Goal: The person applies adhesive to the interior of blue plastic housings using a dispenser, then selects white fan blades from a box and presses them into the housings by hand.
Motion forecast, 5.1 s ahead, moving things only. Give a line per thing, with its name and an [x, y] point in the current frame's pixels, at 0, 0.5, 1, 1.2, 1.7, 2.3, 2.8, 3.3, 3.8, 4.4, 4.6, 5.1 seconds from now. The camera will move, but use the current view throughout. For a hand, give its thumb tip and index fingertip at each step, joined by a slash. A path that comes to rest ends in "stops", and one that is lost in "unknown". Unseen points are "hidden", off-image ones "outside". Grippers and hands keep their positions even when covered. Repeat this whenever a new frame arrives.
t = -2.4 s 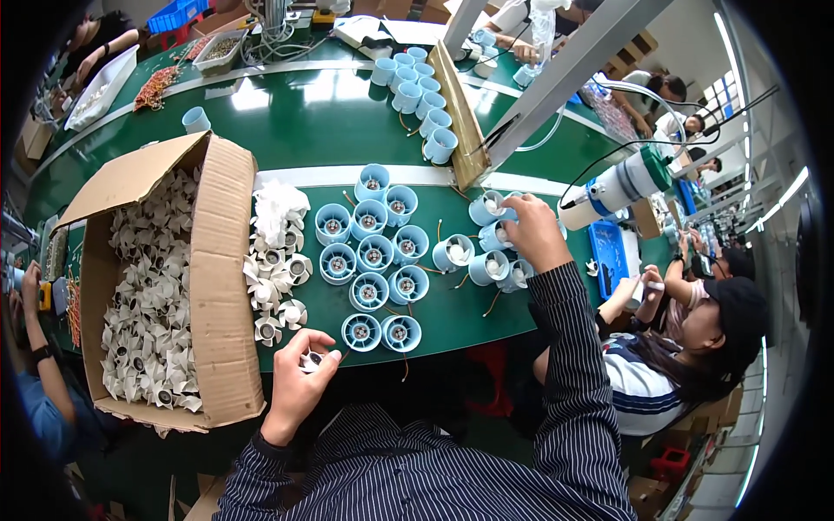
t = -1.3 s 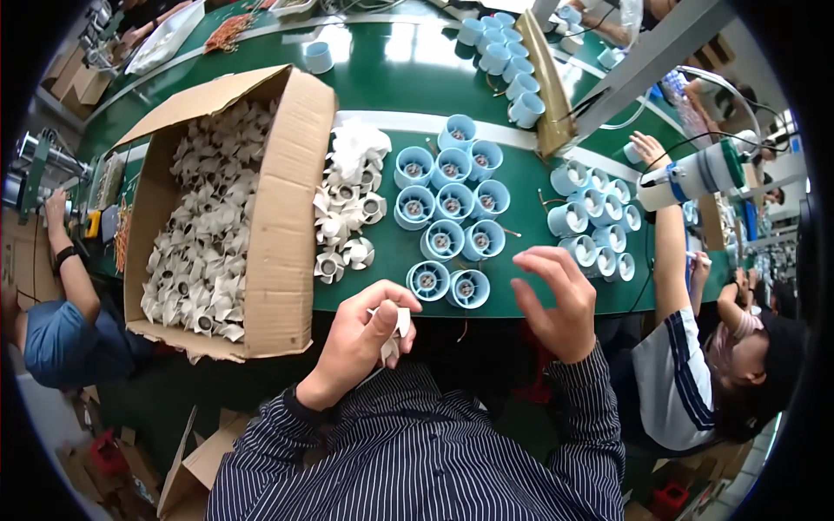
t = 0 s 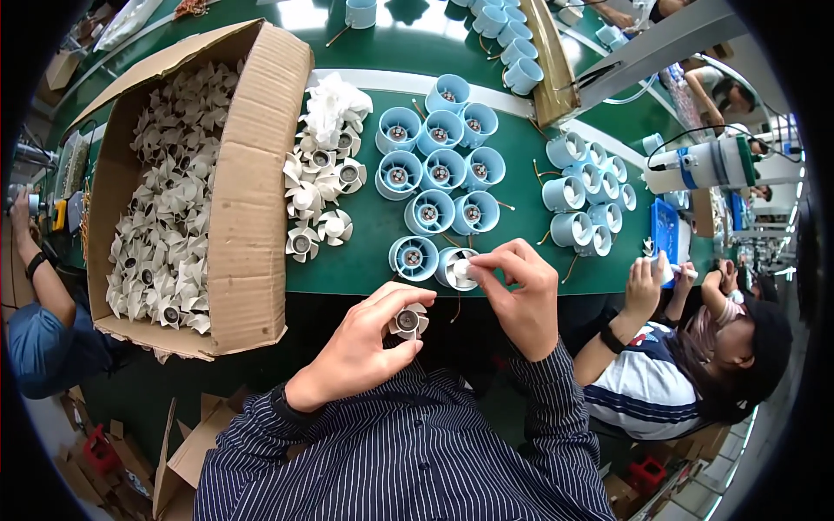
blue plastic housing: [456, 268] [456, 268] [456, 268] [456, 268] [456, 268] [463, 263] [551, 243] [574, 232] [588, 240] [605, 250] stops
blue plastic housing: [413, 258] [413, 258] [413, 258] [413, 258] [413, 258] [429, 267] [542, 212] [556, 202] [551, 203] [585, 233] stops
white fan blade: [408, 320] [414, 313] [408, 311] [411, 306] [420, 261] [430, 267] [550, 213] [570, 206] [581, 217] [595, 233] stops
left hand: [417, 345]/[430, 299] [428, 338]/[434, 282] [423, 324]/[420, 277] [418, 319]/[417, 275] [411, 301]/[399, 248] [420, 310]/[412, 254] [404, 327]/[409, 286] [368, 348]/[373, 312] [305, 388]/[304, 347] [171, 159]/[163, 131] [182, 126]/[168, 108] [184, 126]/[165, 108]
right hand: [473, 269]/[479, 264] [472, 268]/[477, 260] [436, 329]/[433, 311] [436, 315]/[434, 306] [438, 255]/[440, 247] [450, 290]/[456, 278] [545, 234]/[555, 228] [562, 224]/[572, 216] [545, 203]/[569, 177] [532, 246]/[535, 238] [519, 247]/[521, 246] [518, 247]/[521, 245]

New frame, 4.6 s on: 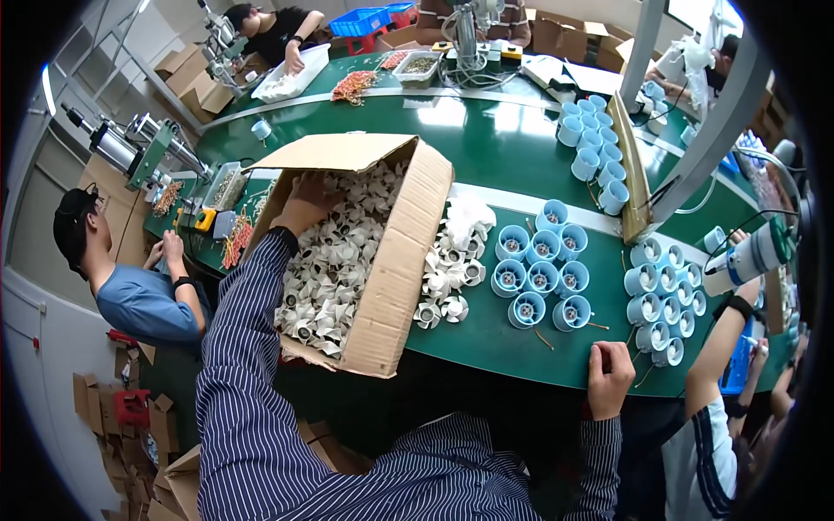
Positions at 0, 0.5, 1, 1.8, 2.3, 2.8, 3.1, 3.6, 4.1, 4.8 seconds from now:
bunch of white fan blades: hidden hidden hidden hidden hidden hidden [338, 210] [338, 217] [320, 230] [483, 305]
left hand: [341, 197]/[330, 177] [345, 198]/[330, 178] [350, 210]/[340, 183] [350, 217]/[339, 193] [337, 227]/[329, 206] [355, 228]/[351, 198] [345, 229]/[348, 199] [344, 235]/[347, 208] [333, 224]/[333, 196] [516, 301]/[517, 265]
right hand: [597, 350]/[599, 348] [597, 350]/[600, 348] [601, 351]/[603, 350] [596, 350]/[599, 349] [593, 354]/[595, 352] [601, 349]/[602, 349] [601, 349]/[602, 347] [599, 350]/[601, 349] [601, 349]/[603, 346] [519, 307]/[517, 292]

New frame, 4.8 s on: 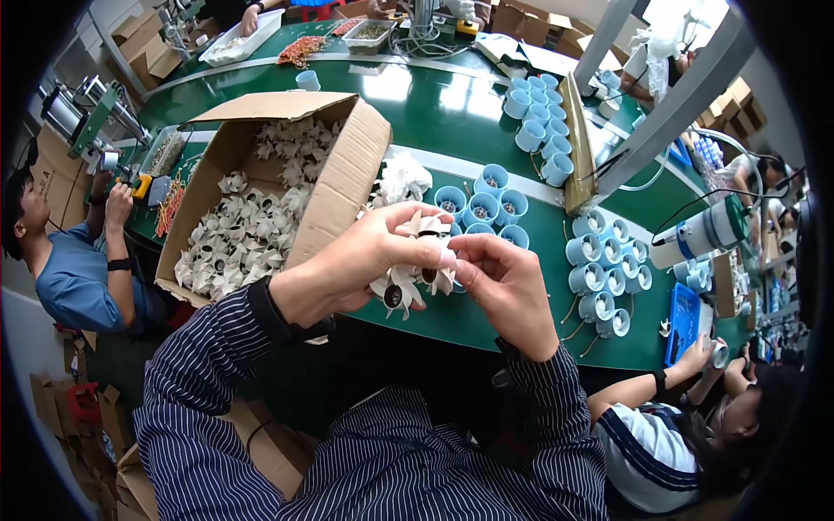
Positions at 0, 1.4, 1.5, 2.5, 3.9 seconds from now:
bunch of white fan blades: [413, 264] [429, 315] stops
white fan blade: hidden hidden hidden [444, 306] [455, 267]
left hand: [448, 258]/[449, 225] [428, 287]/[446, 272] [428, 287]/[446, 272] [437, 291]/[453, 278] [423, 282]/[454, 286]
right hand: [451, 267]/[450, 253] [527, 276]/[531, 276] [526, 276]/[531, 276] [474, 312]/[471, 306] [458, 301]/[459, 286]

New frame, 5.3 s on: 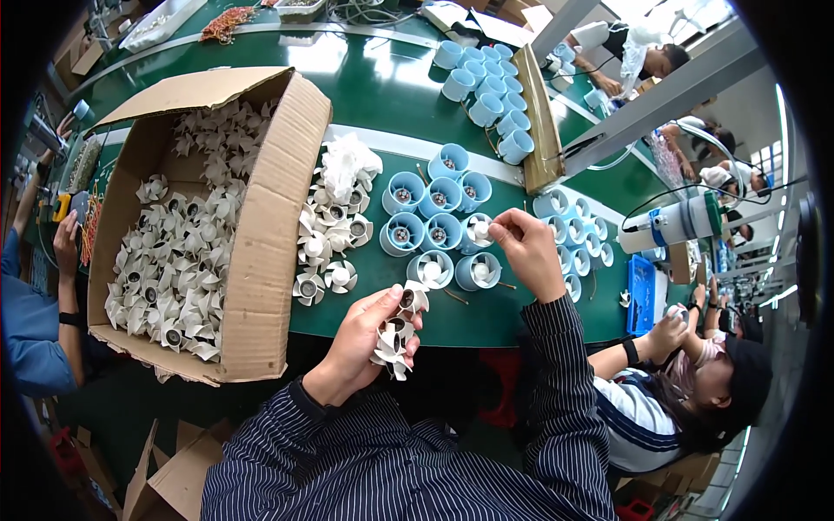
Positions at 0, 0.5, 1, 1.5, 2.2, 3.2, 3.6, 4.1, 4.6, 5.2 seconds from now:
bunch of white fan blades: [399, 331] [404, 322] [390, 332] [389, 332] [398, 330] [387, 338] [383, 332] [378, 307] [371, 309] [380, 319]
white fan blade: hidden hidden hidden hidden hidden hidden hidden [377, 327] [410, 275] [411, 186]
left hand: [395, 284]/[420, 306] [401, 279]/[416, 303] [382, 278]/[409, 296] [384, 281]/[404, 292] [384, 277]/[402, 289] [397, 305]/[406, 287] [381, 281]/[402, 275] [362, 260]/[381, 262] [362, 271]/[384, 274] [375, 281]/[404, 292]
right hand: [493, 226]/[497, 227] [460, 271]/[463, 250] [465, 223]/[469, 218] [454, 227]/[458, 220] [405, 318]/[396, 303] [428, 220]/[430, 217] [418, 221]/[418, 214] [419, 337]/[395, 330] [431, 275]/[428, 261] [422, 178]/[428, 176]

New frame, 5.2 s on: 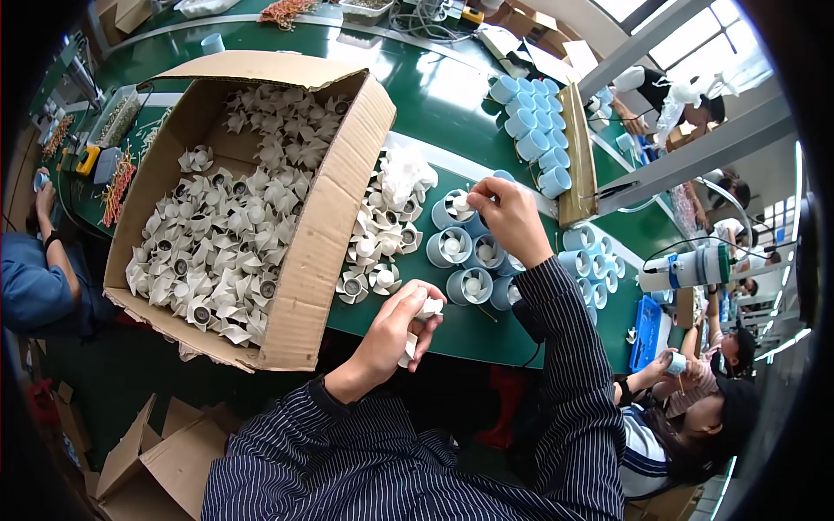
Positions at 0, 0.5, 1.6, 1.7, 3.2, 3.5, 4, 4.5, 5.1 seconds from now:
bunch of white fan blades: [418, 326] [437, 299] hidden hidden hidden hidden hidden hidden hidden
white fan blade: hidden [439, 297] [493, 216] stops
white fan blade: hidden hidden [433, 319] [435, 319] [513, 212] [519, 215] stops
white fan blade: hidden hidden hidden hidden hidden hidden [250, 240] [424, 335] [526, 201]
left hand: [420, 289]/[443, 303] [450, 315]/[440, 287] [431, 295]/[450, 303] [434, 301]/[452, 302] [423, 410]/[436, 378] [332, 339]/[332, 303] [246, 250]/[244, 231] [415, 358]/[423, 352] [456, 351]/[456, 317]
right hand: [471, 199]/[477, 198] [462, 203]/[465, 198] [505, 214]/[508, 210] [505, 212]/[508, 208] [526, 211]/[529, 209] [522, 213]/[526, 211] [526, 219]/[530, 216] [446, 350]/[449, 336] [535, 205]/[537, 202]

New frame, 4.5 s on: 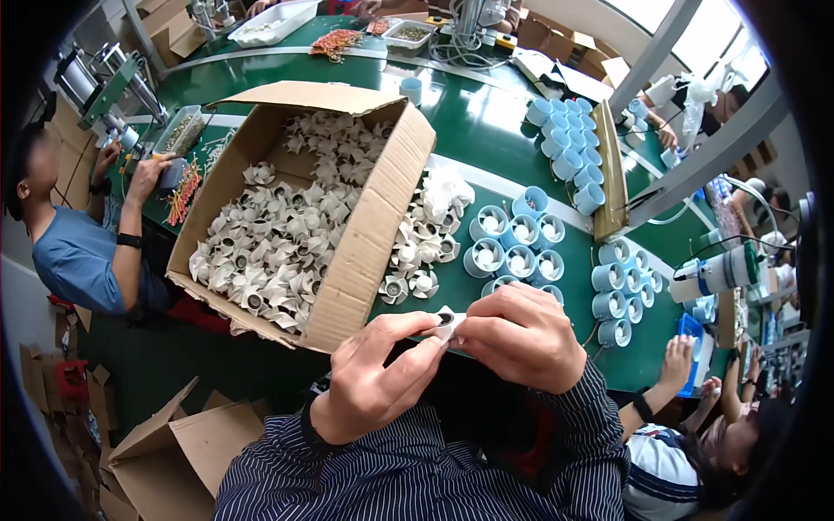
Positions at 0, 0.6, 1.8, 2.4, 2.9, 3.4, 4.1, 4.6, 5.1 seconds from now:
blue plastic housing: [549, 296] [549, 296] [549, 296] [549, 296] [549, 296] [573, 338] [575, 338] hidden hidden
blue plastic housing: [500, 288] [500, 288] [500, 288] [500, 288] [500, 288] [544, 306] [539, 306] hidden hidden
blue plastic housing: [547, 267] [547, 267] [547, 267] [547, 267] [547, 267] [590, 302] [588, 300] hidden hidden
blue plastic housing: [519, 262] [519, 262] [519, 262] [519, 262] [519, 262] [561, 305] hidden hidden hidden
blue plastic housing: [483, 257] [483, 257] [483, 257] [483, 257] [483, 257] [540, 275] [560, 274] hidden hidden
blue plastic housing: [489, 224] [489, 224] [489, 224] [489, 224] [489, 224] [547, 243] [566, 238] hidden hidden
blue plastic housing: [521, 231] [521, 231] [521, 231] [521, 231] [521, 231] [570, 272] [589, 269] hidden hidden
blue plastic housing: [549, 231] [549, 231] [549, 231] hidden hidden [605, 274] hidden hidden hidden
blue plastic housing: [530, 203] [530, 203] [530, 203] [532, 213] [566, 230] [603, 249] hidden hidden hidden
white fan blade: [546, 303] [546, 303] [546, 303] [546, 303] [546, 303] [577, 339] hidden hidden hidden
white fan blade: [504, 296] [504, 296] [504, 296] [504, 296] [504, 296] [547, 308] hidden hidden hidden
white fan blade: [547, 268] [547, 268] [547, 268] [547, 268] [570, 287] [591, 304] [589, 302] hidden hidden
white fan blade: [519, 263] [519, 263] [519, 263] [519, 263] [519, 263] [561, 307] hidden hidden hidden
white fan blade: [486, 257] [486, 257] [486, 257] hidden hidden [556, 282] hidden hidden hidden
white fan blade: [490, 224] [490, 224] [490, 224] [490, 224] [490, 224] [551, 247] [573, 241] hidden hidden
white fan blade: [523, 232] [523, 232] [523, 232] [523, 232] [549, 254] [575, 276] [595, 272] hidden hidden
white fan blade: [549, 231] [549, 231] [549, 231] hidden hidden [604, 275] hidden hidden hidden
white fan blade: [446, 324] [556, 214] [525, 202] hidden hidden [582, 245] hidden hidden hidden
left hand: [436, 346]/[440, 334] [484, 354]/[485, 320] [497, 314]/[482, 234] [503, 325]/[491, 231] [508, 328]/[508, 238] [555, 319]/[549, 246] [574, 250]/[573, 227] [612, 265]/[606, 244] [617, 257]/[610, 240]
right hand: [466, 341]/[466, 324] [564, 217]/[566, 214] [529, 197]/[533, 195] [531, 214]/[536, 212] [511, 230]/[515, 219] [596, 250]/[599, 233] [518, 308]/[540, 276] [574, 326]/[591, 299] [586, 325]/[604, 299]

